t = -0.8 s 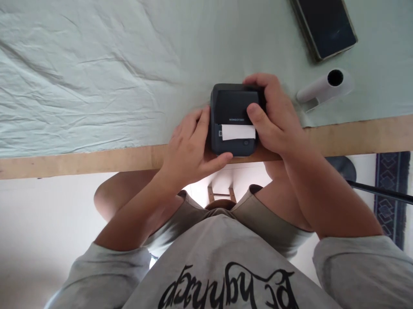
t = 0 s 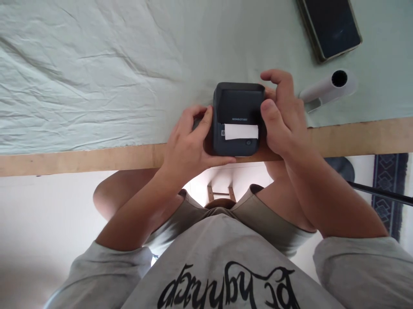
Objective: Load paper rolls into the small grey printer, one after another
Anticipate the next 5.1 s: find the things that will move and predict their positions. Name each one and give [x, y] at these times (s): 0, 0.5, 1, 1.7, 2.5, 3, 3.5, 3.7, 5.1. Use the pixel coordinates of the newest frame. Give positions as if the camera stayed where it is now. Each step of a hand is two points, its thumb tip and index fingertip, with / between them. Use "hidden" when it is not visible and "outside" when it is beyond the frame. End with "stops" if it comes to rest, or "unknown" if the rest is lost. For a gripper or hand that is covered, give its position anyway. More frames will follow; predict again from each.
thick white paper roll with narrow core: hidden hidden hidden [241, 113] [240, 116] [253, 100] [303, 97] [292, 100] [269, 72]
left hand: [238, 163]/[221, 106] [238, 162]/[221, 110] [224, 135]/[221, 112] [225, 134]/[216, 115] [224, 136]/[216, 116] [216, 132]/[219, 112] [217, 136]/[219, 112] [219, 134]/[220, 112] [224, 129]/[219, 111]
right hand: [262, 102]/[253, 80] [254, 110]/[253, 79] [246, 123]/[251, 85] [270, 72]/[289, 51] [242, 115]/[231, 99] [258, 105]/[252, 75] [277, 103]/[281, 101] [269, 108]/[284, 102] unknown

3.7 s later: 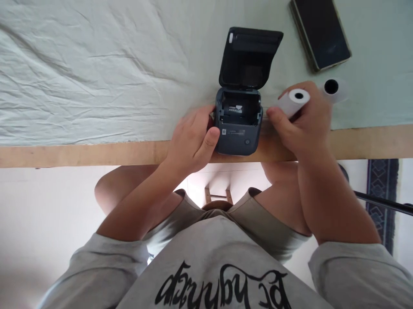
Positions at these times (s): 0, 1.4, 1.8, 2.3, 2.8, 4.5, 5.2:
thick white paper roll with narrow core: [288, 105] [268, 79] stops
thin white paper roll with wide core: [330, 89] hidden [241, 98] [241, 100] [236, 117] hidden hidden
left hand: [221, 132]/[222, 113] [226, 128]/[221, 112] [230, 132]/[219, 113] [231, 132]/[219, 112] [227, 126]/[219, 118] [231, 113]/[213, 119] [225, 113]/[212, 118]

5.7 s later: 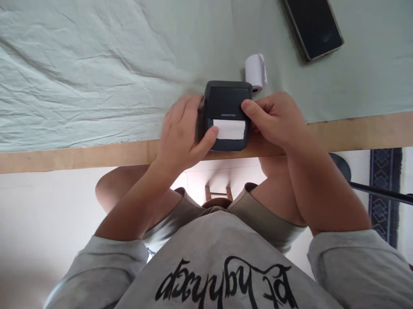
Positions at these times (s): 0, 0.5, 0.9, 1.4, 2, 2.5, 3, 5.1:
left hand: [218, 129]/[211, 103] [228, 156]/[220, 97] [227, 154]/[223, 103] [228, 157]/[211, 101] [226, 153]/[212, 105] [230, 155]/[211, 105] [230, 156]/[213, 107] [202, 129]/[213, 111]

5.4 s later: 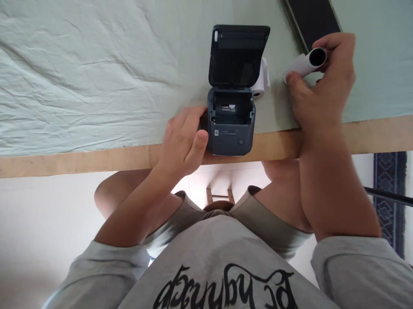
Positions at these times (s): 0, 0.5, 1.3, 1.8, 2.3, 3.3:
small grey printer with hinged lid: [231, 119] [231, 119] [229, 121] [231, 119] [230, 120] [224, 109]
thick white paper roll with narrow core: [261, 77] [261, 77] [268, 99] [269, 100] [252, 88] [218, 138]
left hand: [208, 136]/[214, 116] [209, 134]/[215, 116] [208, 136]/[214, 116] [211, 135]/[215, 117] [212, 136]/[215, 116] [209, 155]/[236, 101]
right hand: [291, 85]/[307, 54] [264, 93]/[272, 66] [269, 107]/[274, 97] [262, 111]/[271, 105] [246, 106]/[263, 93] [228, 137]/[238, 131]

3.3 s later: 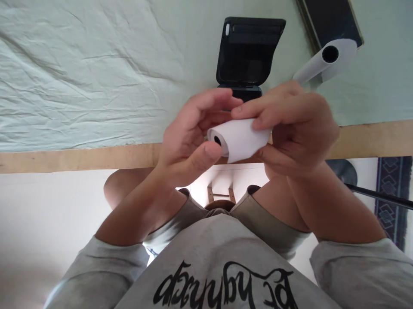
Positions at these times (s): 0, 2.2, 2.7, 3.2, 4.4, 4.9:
small grey printer with hinged lid: [240, 107] [240, 107] [240, 107] [240, 107] [238, 120] [238, 121]
thick white paper roll with narrow core: [238, 140] [247, 159] [251, 163] [240, 135] [248, 93] [241, 106]
left hand: [224, 157]/[251, 99] [263, 190]/[275, 125] [266, 199]/[273, 124] [251, 140]/[259, 109] [236, 131]/[232, 85] [240, 127]/[228, 87]

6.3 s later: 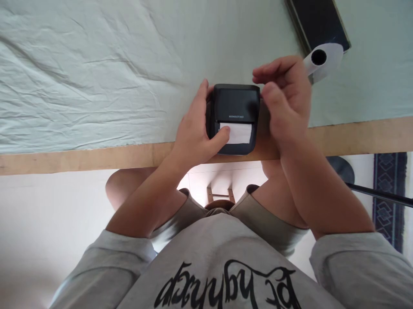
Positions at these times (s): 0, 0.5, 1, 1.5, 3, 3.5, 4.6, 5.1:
thick white paper roll with narrow core: hidden hidden hidden hidden hidden [236, 117] [247, 97] [395, 67]
left hand: [226, 130]/[217, 82] [226, 107]/[219, 92] [229, 112]/[220, 92] [231, 146]/[223, 101] [233, 157]/[217, 106] [226, 142]/[221, 108] [211, 135]/[221, 109] [216, 136]/[217, 107]
right hand: [262, 93]/[259, 78] [241, 106]/[240, 90] [234, 111]/[237, 90] [250, 102]/[238, 89] [241, 131]/[247, 79] [252, 97]/[261, 78] [244, 112]/[249, 86] [386, 56]/[368, 63]

